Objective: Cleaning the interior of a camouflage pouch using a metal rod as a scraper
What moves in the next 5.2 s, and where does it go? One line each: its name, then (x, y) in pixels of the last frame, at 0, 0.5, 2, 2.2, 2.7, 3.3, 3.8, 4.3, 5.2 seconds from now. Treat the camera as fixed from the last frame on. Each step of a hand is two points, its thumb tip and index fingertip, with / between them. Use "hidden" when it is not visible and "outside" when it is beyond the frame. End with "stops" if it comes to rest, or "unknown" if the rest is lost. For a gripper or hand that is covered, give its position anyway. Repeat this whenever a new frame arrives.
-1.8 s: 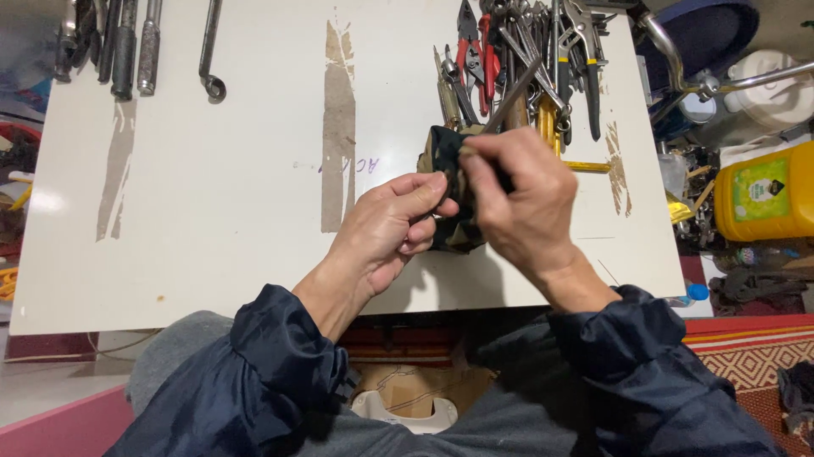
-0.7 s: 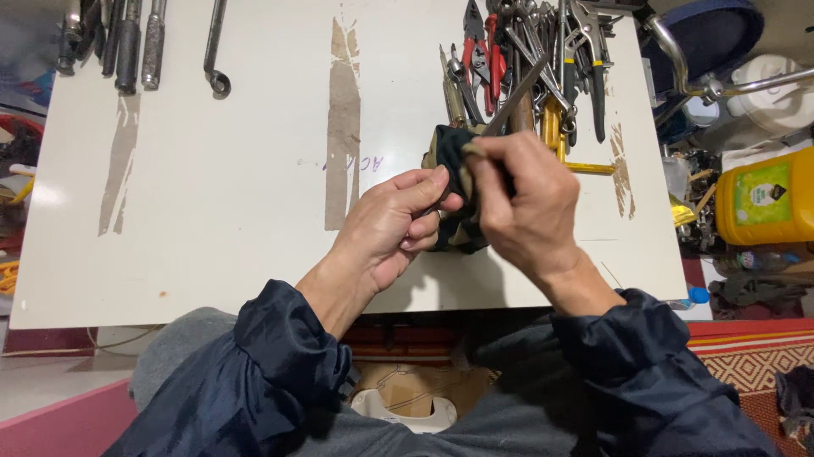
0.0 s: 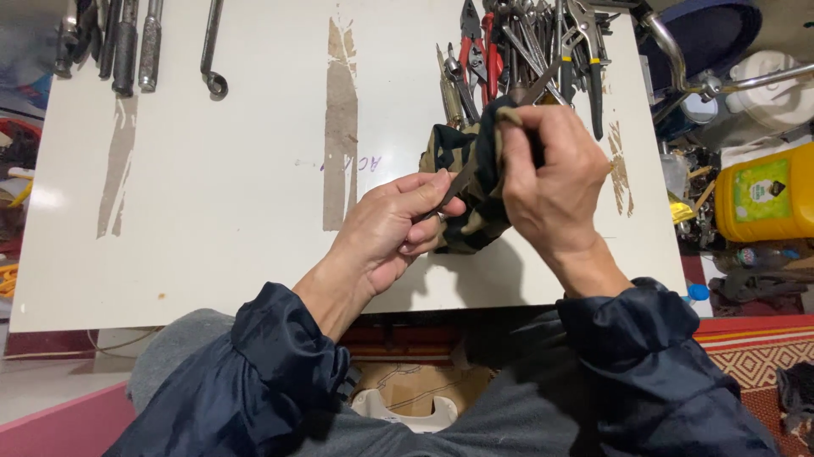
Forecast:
flat metal file: (488, 145) (488, 137) (490, 168) (489, 167) (495, 188) (488, 189) (468, 169) (484, 184) (477, 184)
camouflage striped cloth pouch: (471, 184) (462, 188) (514, 162) (509, 161) (496, 161) (498, 165) (483, 181) (496, 176) (487, 176)
left hand: (443, 171)/(458, 184) (441, 169)/(456, 183) (452, 189)/(461, 194) (455, 188)/(464, 196) (472, 204)/(483, 213) (467, 206)/(475, 199) (445, 189)/(460, 178) (454, 200)/(468, 192) (456, 199)/(469, 186)
right hand: (508, 124)/(503, 122) (479, 152)/(473, 148) (600, 93)/(605, 91) (584, 104)/(586, 101) (541, 108)/(564, 105) (548, 110)/(557, 105) (502, 155)/(516, 137) (544, 115)/(551, 98) (537, 111)/(547, 109)

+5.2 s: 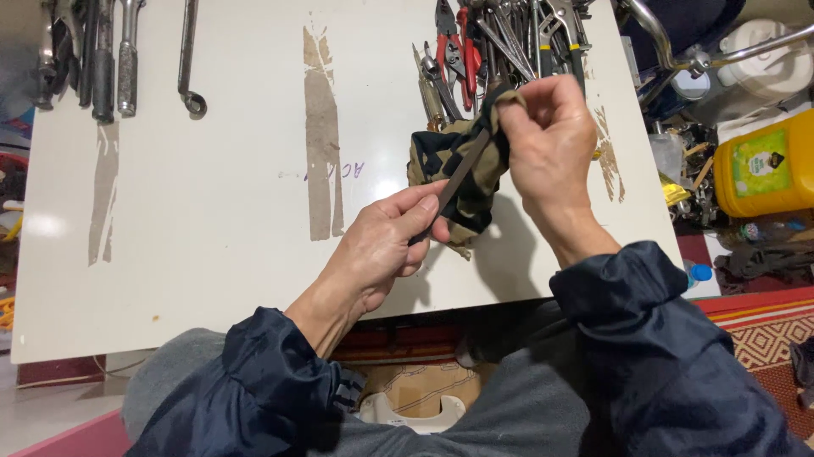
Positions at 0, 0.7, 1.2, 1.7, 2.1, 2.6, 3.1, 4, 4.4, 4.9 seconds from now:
flat metal file: (455, 182) (453, 171) (461, 167) (465, 176) (444, 156) (430, 150) (416, 144) (404, 137) stops
camouflage striped cloth pouch: (466, 173) (452, 178) (479, 161) (471, 160) (482, 155) (437, 165) (450, 156) (436, 160) (419, 176) (445, 151)
left hand: (434, 199)/(450, 183) (426, 197)/(442, 179) (434, 197)/(454, 188) (438, 201)/(461, 203) (412, 176)/(433, 168) (400, 170)/(421, 166) (388, 165)/(410, 160) (377, 155)/(399, 148) (353, 118)/(394, 149) (367, 127)/(399, 151)
right hand: (510, 102)/(519, 100) (463, 143)/(472, 140) (549, 84)/(561, 83) (529, 91)/(539, 88) (537, 76)/(546, 69) (428, 135)/(429, 121) (480, 78)/(484, 70) (465, 105)/(468, 86) (423, 130)/(418, 117) (493, 61)/(492, 52)

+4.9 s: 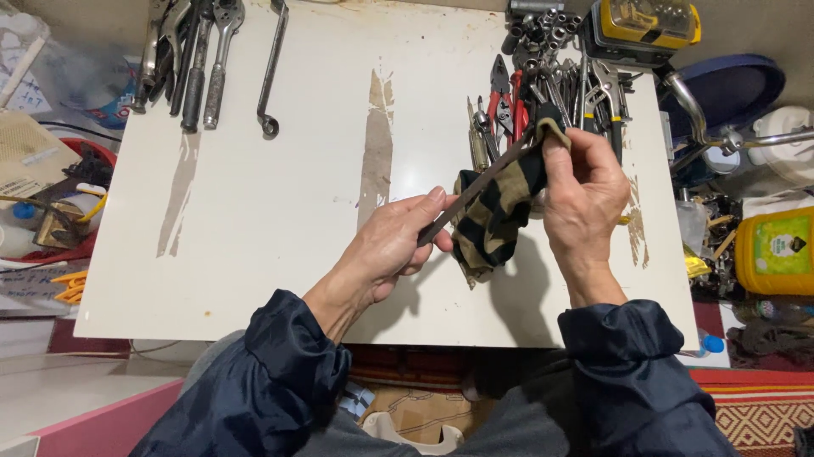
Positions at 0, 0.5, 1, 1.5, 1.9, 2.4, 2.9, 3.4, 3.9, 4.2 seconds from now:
flat metal file: (468, 194) (468, 200) (464, 189) (474, 202) (470, 202) (475, 205) (476, 208) (476, 206) (480, 204) (480, 218)
camouflage striped cloth pouch: (496, 208) (485, 216) (458, 214) (494, 212) (489, 214) (491, 212) (491, 216) (491, 213) (502, 204) (496, 210)
left hand: (439, 185)/(457, 203) (447, 204)/(463, 207) (424, 174)/(452, 210) (448, 199)/(461, 211) (444, 207)/(458, 203) (449, 216)/(463, 209) (450, 217)/(464, 211) (451, 218)/(464, 210) (455, 216)/(468, 211) (463, 225)/(475, 220)
right hand: (552, 141)/(553, 132) (526, 149)/(527, 145) (448, 217)/(443, 209) (549, 145)/(546, 141) (532, 151)/(533, 146) (538, 153)/(537, 154) (533, 159)/(532, 162) (531, 161)/(530, 162) (558, 143)/(555, 141) (542, 152)/(544, 152)

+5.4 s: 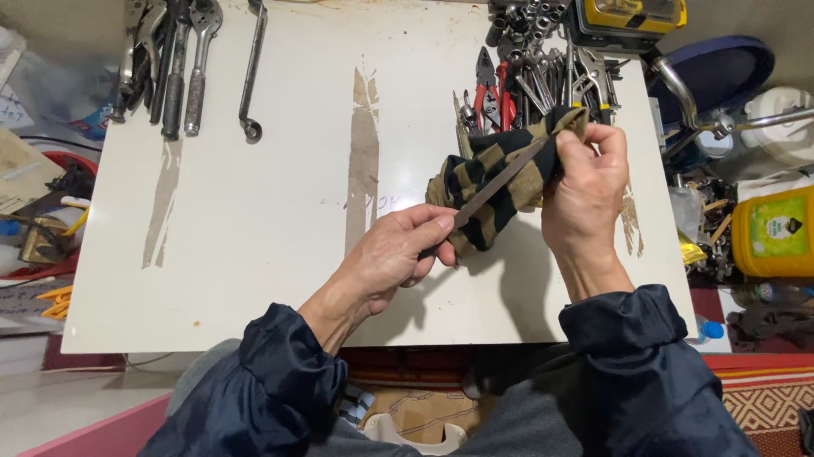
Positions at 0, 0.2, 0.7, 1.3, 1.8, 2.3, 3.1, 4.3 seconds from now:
flat metal file: (476, 202) (471, 199) (480, 206) (482, 198) (473, 209) (478, 208) (451, 207) (450, 189)
camouflage striped cloth pouch: (499, 180) (494, 173) (499, 187) (501, 178) (491, 178) (504, 179) (474, 201) (445, 210)
left hand: (448, 219)/(461, 217) (445, 214)/(461, 212) (452, 223)/(466, 221) (450, 219)/(464, 217) (450, 218)/(467, 221) (456, 221)/(468, 215) (427, 187)/(449, 206) (403, 165)/(438, 204)
right hand: (560, 133)/(575, 130) (555, 133)/(569, 129) (563, 136)/(576, 133) (570, 133)/(578, 131) (545, 134)/(561, 134) (576, 129)/(586, 125) (503, 159)/(509, 152) (442, 204)/(440, 197)

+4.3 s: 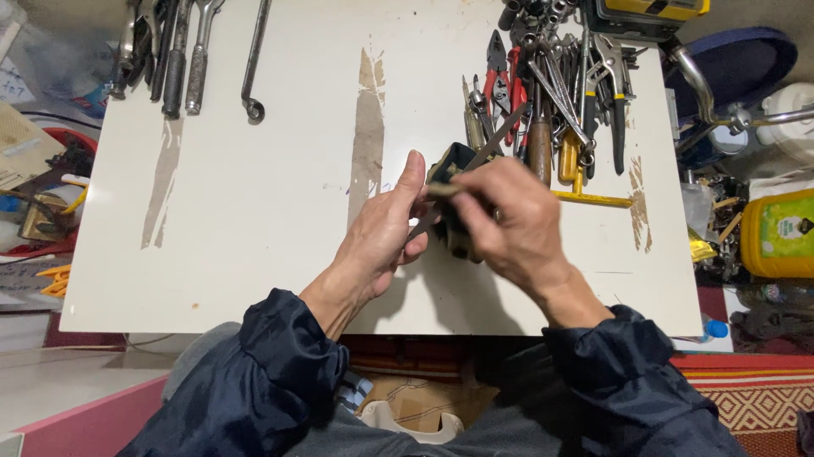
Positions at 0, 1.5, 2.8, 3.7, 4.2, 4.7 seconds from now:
flat metal file: (464, 175) (455, 183) (443, 179) (482, 190) (478, 203) (483, 215)
camouflage striped cloth pouch: (458, 198) (466, 190) (462, 191) (504, 185) (492, 183) (500, 187)
left hand: (418, 148)/(451, 191) (417, 153)/(446, 194) (406, 159)/(443, 189) (459, 200)/(479, 211) (467, 214)/(477, 216) (474, 227)/(482, 223)
right hand: (455, 191)/(454, 184) (434, 223)/(423, 220) (438, 221)/(429, 216) (569, 131)/(568, 116) (549, 130)/(550, 123) (552, 133)/(557, 119)

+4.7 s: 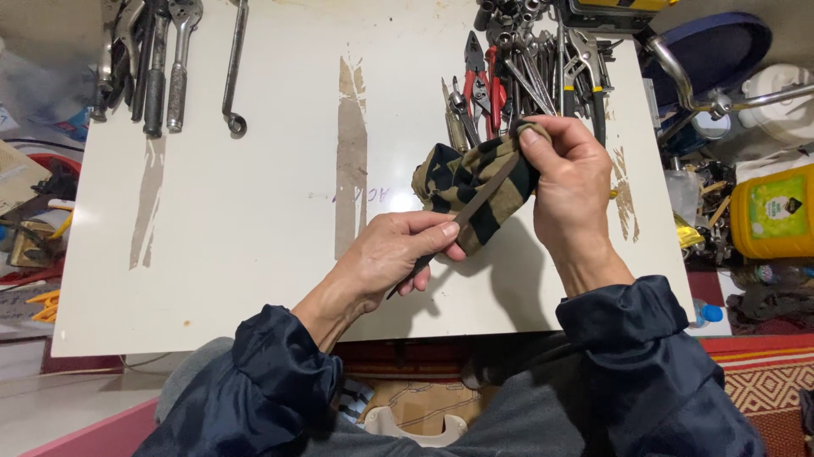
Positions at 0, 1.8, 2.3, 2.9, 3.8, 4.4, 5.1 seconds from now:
flat metal file: (463, 215) (478, 216) (464, 229) (456, 239) (439, 229) (398, 204) (387, 197)
camouflage striped cloth pouch: (478, 185) (480, 191) (471, 197) (465, 192) (460, 204) (461, 198) (426, 253)
left hand: (453, 226)/(462, 223) (636, 410)/(648, 399) (449, 196)/(431, 251) (474, 237)/(447, 224) (438, 188)/(433, 207) (393, 169)/(409, 171) (374, 169)/(373, 162)
right hand: (525, 130)/(529, 116) (523, 125)/(514, 134) (503, 134)/(497, 134) (492, 136)/(484, 150) (482, 144)/(472, 149) (516, 134)/(491, 138) (416, 233)/(410, 206)

